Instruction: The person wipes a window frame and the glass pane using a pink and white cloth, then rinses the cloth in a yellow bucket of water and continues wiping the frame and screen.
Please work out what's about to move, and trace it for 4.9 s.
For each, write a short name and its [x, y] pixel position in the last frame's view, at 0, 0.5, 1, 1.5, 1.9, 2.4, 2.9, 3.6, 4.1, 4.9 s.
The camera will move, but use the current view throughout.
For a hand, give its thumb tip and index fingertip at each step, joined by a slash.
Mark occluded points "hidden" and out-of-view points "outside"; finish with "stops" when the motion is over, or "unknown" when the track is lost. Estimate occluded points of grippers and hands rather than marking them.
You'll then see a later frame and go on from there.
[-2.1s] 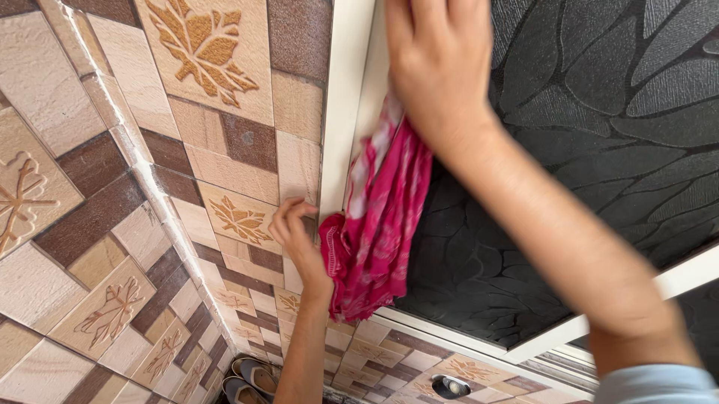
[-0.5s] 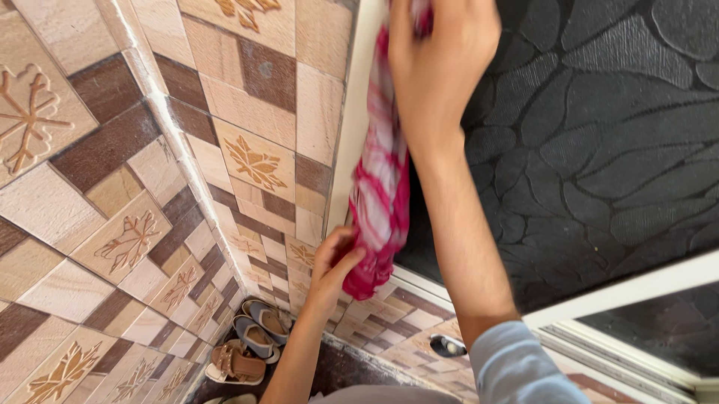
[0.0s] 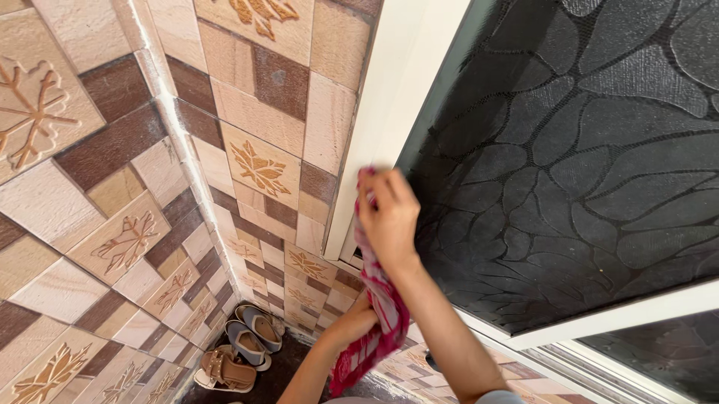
pink and white cloth: [382, 303] [380, 328] [393, 210] [393, 327] [391, 354] [476, 387] outside outside outside [649, 386]
white-framed sliding mesh screen: hidden hidden hidden hidden hidden hidden [712, 247] [712, 247] outside outside
left hand: [386, 312]/[391, 295] [382, 343]/[390, 339] [399, 253]/[383, 221] [401, 312]/[401, 291] [394, 338]/[397, 323] [435, 367]/[435, 352] [560, 377]/[566, 364] [647, 308]/[647, 290] [623, 288]/[634, 286] [628, 294]/[630, 279]
right hand: [362, 180]/[367, 185] [349, 216]/[350, 215] unknown

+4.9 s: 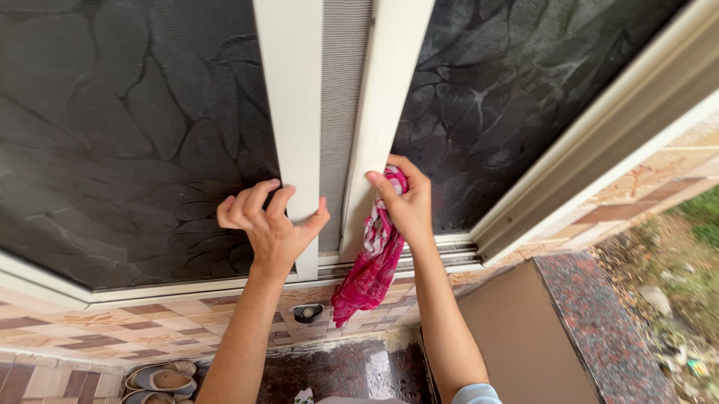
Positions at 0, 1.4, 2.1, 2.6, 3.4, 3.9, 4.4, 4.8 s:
pink and white cloth: [372, 258] [493, 120] hidden hidden [502, 15] [473, 113] [451, 142] [472, 116]
white-framed sliding mesh screen: [362, 123] outside stops
left hand: [321, 196]/[291, 189] [438, 76]/[442, 18] [404, 35]/outside [401, 38]/outside [401, 47]/outside [411, 80]/[430, 49] [413, 85]/[425, 62] [406, 90]/[423, 63]
right hand: [369, 173]/[373, 162] outside unknown

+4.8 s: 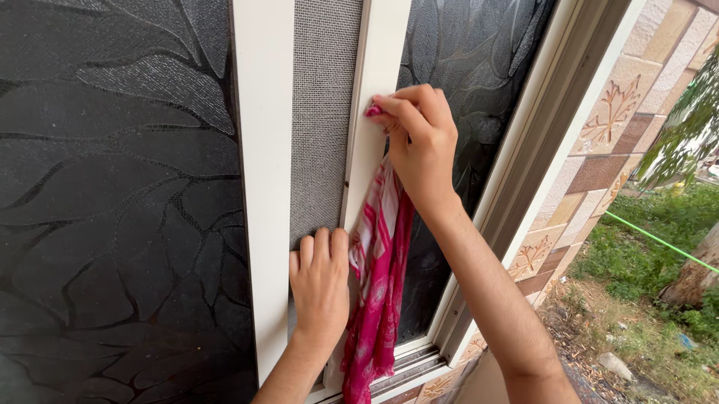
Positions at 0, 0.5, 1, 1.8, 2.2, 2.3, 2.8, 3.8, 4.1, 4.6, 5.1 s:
pink and white cloth: [379, 269] [382, 264] [347, 353] [336, 334] [331, 321] [334, 277] [330, 376] [345, 384] [355, 379] [366, 401] outside
left hand: [333, 258]/[340, 239] [338, 265]/[344, 251] [330, 286]/[326, 278] [320, 320]/[327, 310] [314, 326]/[320, 315] [313, 328]/[319, 316] [316, 363]/[317, 352] [307, 396]/[312, 381] outside/[319, 390] [356, 390]/[328, 363] [403, 397]/[404, 394]
right hand: [382, 118]/[382, 107] [396, 93]/[395, 92] [347, 272]/[333, 257] [345, 191]/[333, 180] [346, 189]/[335, 181] [341, 162]/[331, 150] [329, 304]/[321, 288] [337, 305]/[325, 291] [348, 289]/[334, 275] [372, 323]/[370, 311] [466, 375]/[440, 372]

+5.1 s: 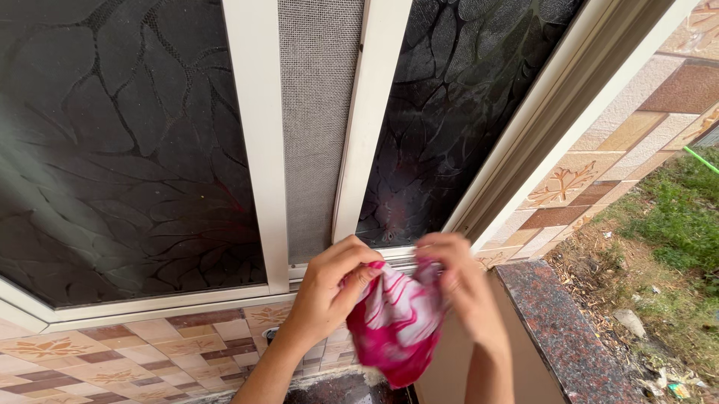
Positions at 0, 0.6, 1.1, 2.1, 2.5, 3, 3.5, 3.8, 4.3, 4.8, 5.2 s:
pink and white cloth: [395, 320] [357, 280] [351, 288] [341, 274] [342, 283] [355, 275] [351, 324] [353, 281] [350, 340] [354, 346] [367, 324]
left hand: [377, 269]/[379, 267] [351, 306]/[349, 287] [359, 266]/[350, 239] [347, 265]/[350, 244] [353, 275]/[358, 250] [361, 256]/[367, 245] [357, 288]/[367, 290] [354, 256]/[365, 253] [353, 291]/[366, 299] [351, 312]/[364, 322] [362, 302]/[374, 310]
right hand: [442, 268]/[420, 260] [375, 258]/[379, 230] [357, 191]/[356, 166] [360, 199]/[356, 177] [360, 211]/[359, 191] [371, 175]/[363, 162] [350, 246]/[342, 232] [365, 188]/[358, 174] [340, 251]/[330, 237] [344, 263]/[337, 251] [357, 244]/[352, 236]

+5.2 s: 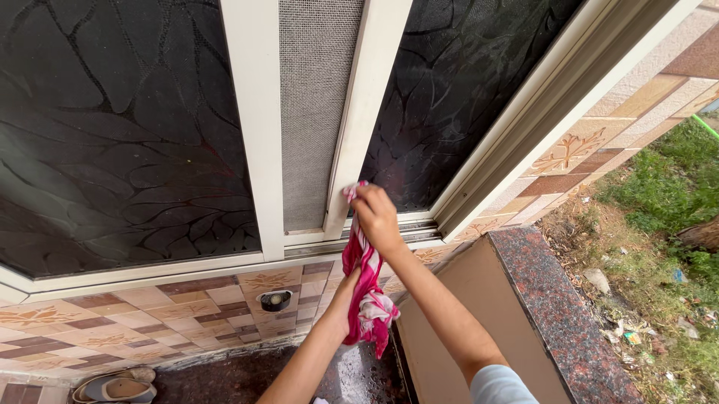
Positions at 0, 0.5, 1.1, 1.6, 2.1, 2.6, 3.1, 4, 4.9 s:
pink and white cloth: [366, 286] [360, 307] [346, 325] [330, 332] [337, 322] [350, 319] [368, 305] [387, 305] [362, 278]
white-framed sliding mesh screen: [328, 118] [328, 118] [328, 118] [328, 118] [328, 118] [328, 118] [369, 125] [392, 121] [387, 109]
left hand: [359, 265]/[371, 273] [352, 282]/[366, 294] [340, 290]/[353, 300] [325, 294]/[335, 302] [335, 293]/[345, 302] [352, 289]/[359, 300] [371, 284]/[378, 294] [394, 277]/[402, 287] [375, 262]/[362, 240]
right hand: [357, 207]/[353, 198] [355, 221]/[351, 212] [336, 250]/[329, 241] [298, 262]/[294, 254] [342, 253]/[336, 242] [355, 243]/[348, 225] [398, 238]/[396, 222] [431, 233]/[428, 218] [407, 239]/[404, 221]

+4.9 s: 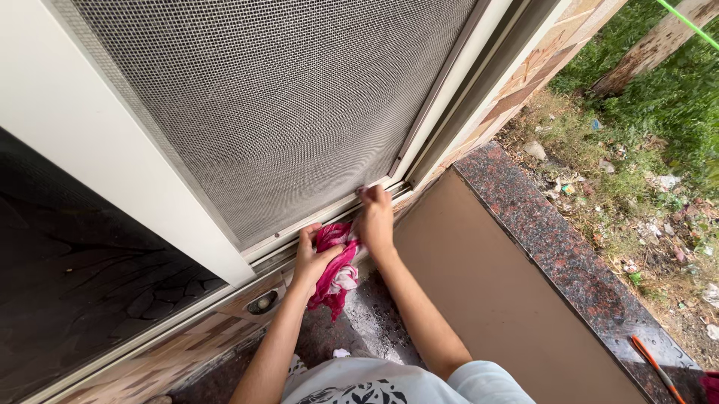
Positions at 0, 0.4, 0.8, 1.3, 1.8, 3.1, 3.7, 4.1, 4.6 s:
pink and white cloth: [335, 267] [339, 261] [331, 272] [339, 260] [323, 276] [317, 281] [303, 307] [284, 314] [282, 318]
left hand: [343, 246]/[320, 225] [342, 246]/[319, 226] [341, 248]/[317, 226] [339, 249]/[318, 228] [327, 249]/[311, 229] [317, 277]/[264, 251] [301, 289]/[262, 248] [287, 293]/[258, 259] [279, 301]/[249, 265]
right hand: [367, 209]/[358, 191] [386, 193]/[380, 180] [353, 212]/[346, 197] [389, 195]/[384, 180] [336, 223]/[330, 209] [361, 207]/[354, 195] [314, 234]/[302, 223] [263, 260]/[242, 252] [260, 263]/[240, 254]

